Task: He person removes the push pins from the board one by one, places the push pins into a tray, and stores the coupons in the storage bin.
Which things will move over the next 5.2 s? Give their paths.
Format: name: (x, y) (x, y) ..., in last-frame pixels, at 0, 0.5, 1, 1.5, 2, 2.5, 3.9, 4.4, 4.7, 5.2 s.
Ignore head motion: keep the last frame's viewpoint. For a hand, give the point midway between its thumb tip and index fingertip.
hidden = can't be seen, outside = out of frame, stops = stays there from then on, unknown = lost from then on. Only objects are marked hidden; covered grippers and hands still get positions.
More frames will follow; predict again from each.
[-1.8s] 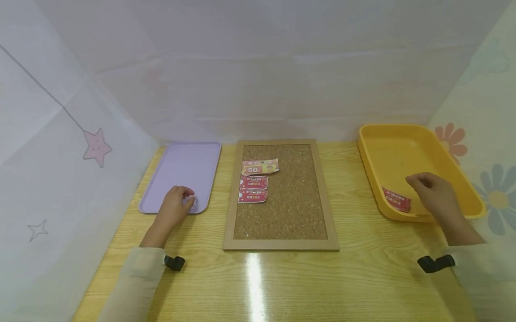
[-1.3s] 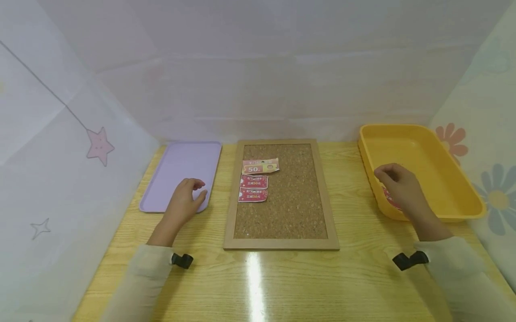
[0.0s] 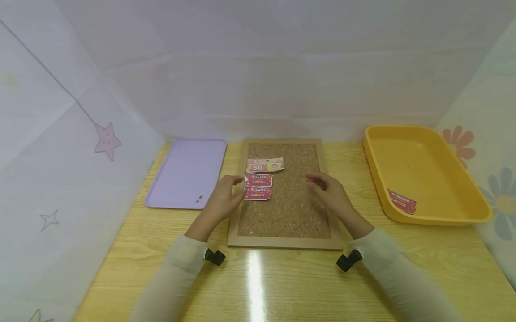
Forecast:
left hand: (237, 185) (244, 186) (250, 187) (251, 189) stops
right hand: (301, 179) (287, 180) (278, 181) (271, 181) (266, 182) (265, 184) (265, 189) stops

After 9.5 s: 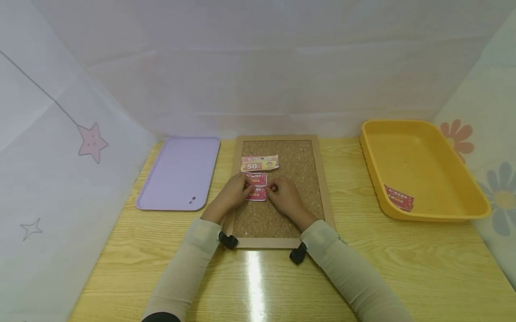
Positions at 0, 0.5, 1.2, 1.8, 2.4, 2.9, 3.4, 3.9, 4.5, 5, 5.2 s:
red coupon: (256, 194) (255, 192) (256, 194) (262, 191) (270, 190) (279, 191) (287, 191) (296, 189) (314, 184) (328, 181) (332, 181)
small push pin: (252, 186) (251, 185) (249, 184) (248, 182) (245, 184) (242, 184) (237, 184) (224, 186) (218, 184) (212, 182) (210, 182)
left hand: (246, 187) (246, 186) (242, 185) (241, 182) (238, 184) (235, 184) (229, 185) (217, 186) (210, 185) (204, 182) (203, 182)
right hand: (261, 189) (261, 188) (263, 186) (271, 183) (281, 185) (290, 185) (298, 185) (308, 184) (327, 178) (340, 175) (346, 176)

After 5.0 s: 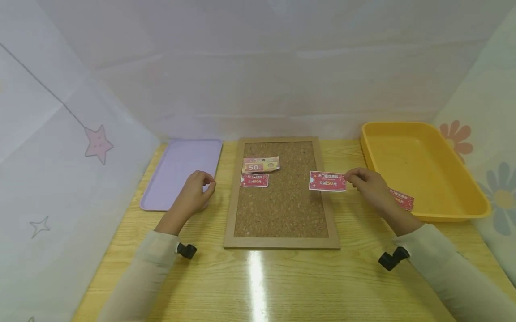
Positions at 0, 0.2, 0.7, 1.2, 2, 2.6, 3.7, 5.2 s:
red coupon: (328, 182) (332, 181) (348, 177) (369, 174) (397, 178) (410, 183) (409, 189) (411, 200)
small push pin: (214, 182) (213, 182) (209, 183) (207, 183) (202, 186) (200, 188) (198, 194) hidden
left hand: (207, 183) (206, 183) (202, 182) (200, 183) (194, 186) (192, 188) (189, 194) (219, 180)
right hand: (339, 176) (345, 176) (361, 173) (383, 172) (411, 178) (425, 185) (425, 188) (340, 173)

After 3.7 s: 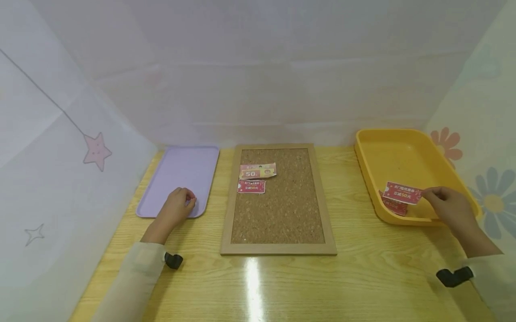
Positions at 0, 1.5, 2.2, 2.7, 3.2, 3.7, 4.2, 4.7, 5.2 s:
red coupon: (402, 193) (403, 205) stops
left hand: (187, 200) (216, 185) (237, 182) (243, 183) stops
right hand: (418, 193) (334, 179) (295, 183) (280, 181) (267, 181) (263, 182) stops

